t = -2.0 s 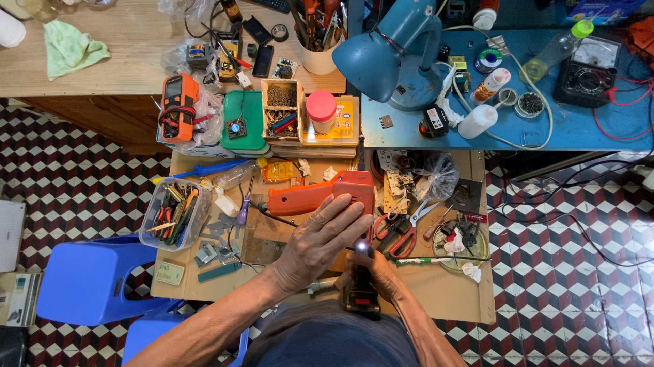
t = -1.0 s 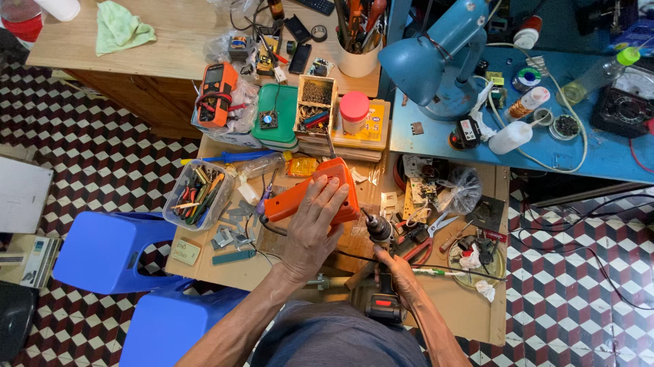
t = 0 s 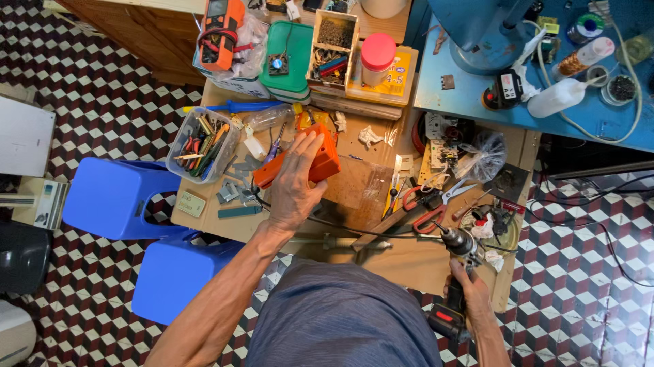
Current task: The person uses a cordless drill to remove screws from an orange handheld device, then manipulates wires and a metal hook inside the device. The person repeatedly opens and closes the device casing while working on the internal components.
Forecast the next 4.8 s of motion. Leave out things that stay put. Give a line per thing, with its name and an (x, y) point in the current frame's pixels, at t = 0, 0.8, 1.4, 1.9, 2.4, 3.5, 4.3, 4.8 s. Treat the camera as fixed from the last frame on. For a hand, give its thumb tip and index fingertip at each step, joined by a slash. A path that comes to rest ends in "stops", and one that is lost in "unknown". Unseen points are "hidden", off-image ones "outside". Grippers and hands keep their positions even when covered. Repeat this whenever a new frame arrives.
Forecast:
orange soldering gun: (305, 160) (336, 168) (339, 174) (354, 173) (374, 184) (355, 178) (337, 157) (339, 161)
yellow and black cordless drill: (459, 271) (465, 258) (445, 255) stops
left hand: (324, 180)/(321, 137) (351, 196)/(357, 153) (357, 202)/(369, 166) (369, 215)/(390, 189) (320, 202)/(318, 192) (299, 177)/(318, 174) (295, 190)/(314, 179) (288, 202)/(309, 195)
right hand: (455, 263)/(451, 272) (445, 268)/(473, 269) (406, 206)/(396, 199) (390, 169)/(374, 168) (399, 186)/(393, 176) (373, 178)/(370, 171) (353, 158)/(355, 141) (356, 159)/(356, 145)

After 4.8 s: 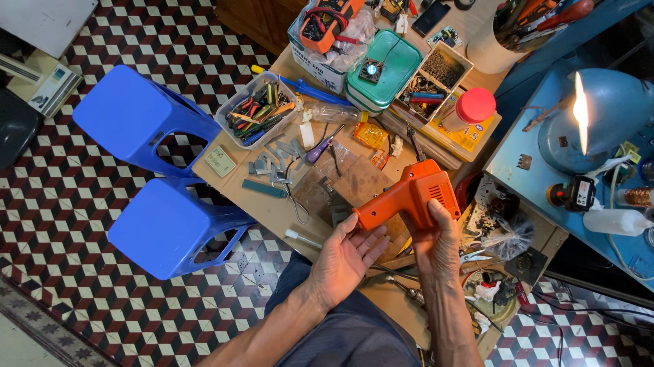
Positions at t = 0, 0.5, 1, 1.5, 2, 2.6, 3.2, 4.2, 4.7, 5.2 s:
orange soldering gun: (416, 198) (433, 209) (459, 215) (458, 208) (452, 203) (447, 203) (444, 202) (440, 201) (389, 199) (374, 203)
left hand: (351, 216)/(368, 215) (341, 232)/(346, 236) (377, 194)/(378, 187) (398, 213)/(398, 207) (401, 220)/(404, 211) (399, 215)/(396, 205) (392, 215)/(392, 202) (388, 213)/(396, 208) (357, 223)/(359, 228) (344, 228)/(349, 229)
right hand: (435, 204)/(432, 187) (455, 218)/(451, 200) (480, 228)/(479, 210) (477, 219)/(477, 205) (467, 213)/(471, 196) (465, 212)/(468, 198) (462, 211)/(463, 196) (457, 208)/(457, 193) (408, 202)/(407, 194) (485, 254)/(481, 243)

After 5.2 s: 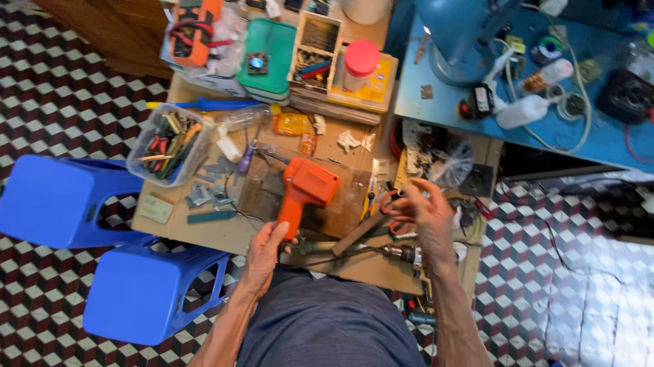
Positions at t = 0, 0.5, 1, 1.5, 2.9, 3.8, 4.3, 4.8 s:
yellow and black cordless drill: (425, 261) (437, 264) (439, 313) (389, 358) (370, 344) (324, 274) (318, 273) (316, 270)
left hand: (284, 225)/(293, 224) (290, 228)/(297, 229) (291, 225)/(300, 227) (288, 227)/(297, 232) (300, 227)/(308, 236) (289, 224)/(295, 230) (290, 221)/(296, 227) (293, 219)/(299, 226)
right hand: (413, 195)/(411, 186) (419, 282)/(445, 280) (418, 332)/(429, 332) (370, 345)/(383, 337) (350, 324)/(354, 327) (321, 283)/(321, 296) (312, 278)/(310, 292) (314, 271)/(309, 284)

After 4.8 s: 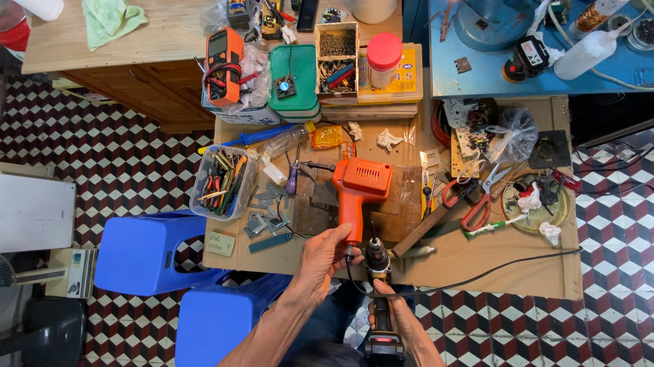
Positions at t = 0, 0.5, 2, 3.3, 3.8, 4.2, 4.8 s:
yellow and black cordless drill: (379, 277) (375, 280) (363, 282) (363, 285) (362, 286) (366, 287) (377, 294)
left hand: (344, 226)/(352, 233) (342, 222)/(348, 228) (344, 223)/(352, 229) (335, 232)/(343, 239) (334, 234)/(344, 240) (333, 237)/(351, 242) (344, 234)/(353, 245)
right hand: (377, 280)/(375, 295) (372, 281)/(368, 298) (361, 277)/(357, 286) (358, 280)/(358, 295) (357, 281)/(356, 296) (361, 280)/(359, 295) (370, 289)/(371, 303)

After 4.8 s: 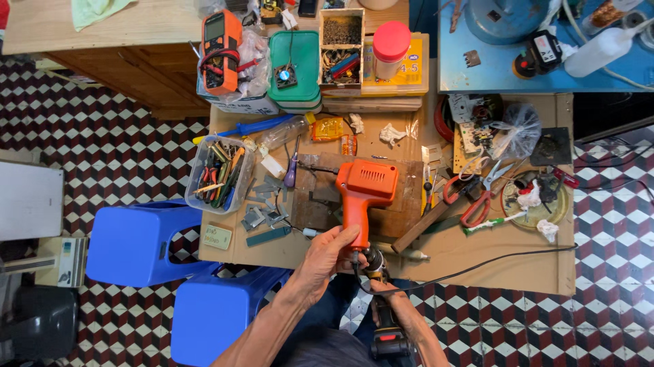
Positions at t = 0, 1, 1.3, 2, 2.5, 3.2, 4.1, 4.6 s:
orange soldering gun: (364, 190) (350, 185) (359, 197) stops
yellow and black cordless drill: (380, 285) (488, 314) (530, 288) (524, 251) (535, 279) (573, 277) (573, 295) (525, 237)
small brown wooden board: (358, 186) (358, 186) (358, 186) (344, 208) (353, 212) (365, 207) stops
left hand: (352, 227)/(360, 239) (342, 213)/(346, 211) (336, 200)/(332, 195) (390, 213)/(390, 221) (377, 213)/(373, 211) (420, 252)/(418, 248) (388, 177)/(383, 180) (434, 209)/(434, 203)
right hand: (373, 281)/(374, 294) (475, 324)/(477, 323) (509, 284)/(516, 305) (508, 255)/(520, 266) (515, 285)/(524, 277) (518, 273)/(533, 269) (557, 287)/(550, 301) (513, 239)/(520, 251)

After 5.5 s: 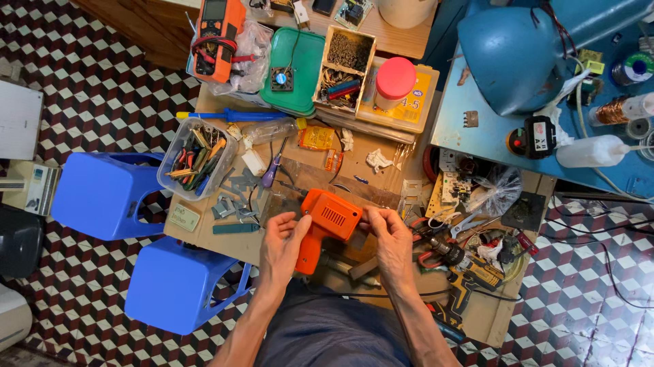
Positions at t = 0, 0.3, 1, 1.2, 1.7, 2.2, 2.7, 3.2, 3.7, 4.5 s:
orange soldering gun: (325, 221) (328, 212) (373, 144) (371, 147) (367, 154) (295, 226) (295, 246) (290, 264) (274, 281) (263, 280)
small brown wooden board: (332, 214) (332, 214) (332, 214) (332, 214) (332, 214) (347, 210) (336, 203) (335, 206) (343, 209) (343, 209)
left hand: (307, 220)/(292, 213) (331, 199)/(323, 195) (385, 122)/(384, 118) (384, 121)/(382, 120) (383, 127)/(380, 122) (290, 212)/(296, 205) (277, 240)/(287, 229) (269, 265)/(283, 255) (253, 285)/(264, 273) (229, 281)/(249, 267)
right hand: (374, 214)/(365, 215) (368, 200)/(357, 203) (424, 111)/(413, 110) (420, 110)/(409, 112) (422, 115)/(410, 117) (350, 209)/(357, 204) (336, 215)/(343, 204) (359, 204)/(357, 200) (314, 260)/(314, 253) (302, 259)/(308, 255)

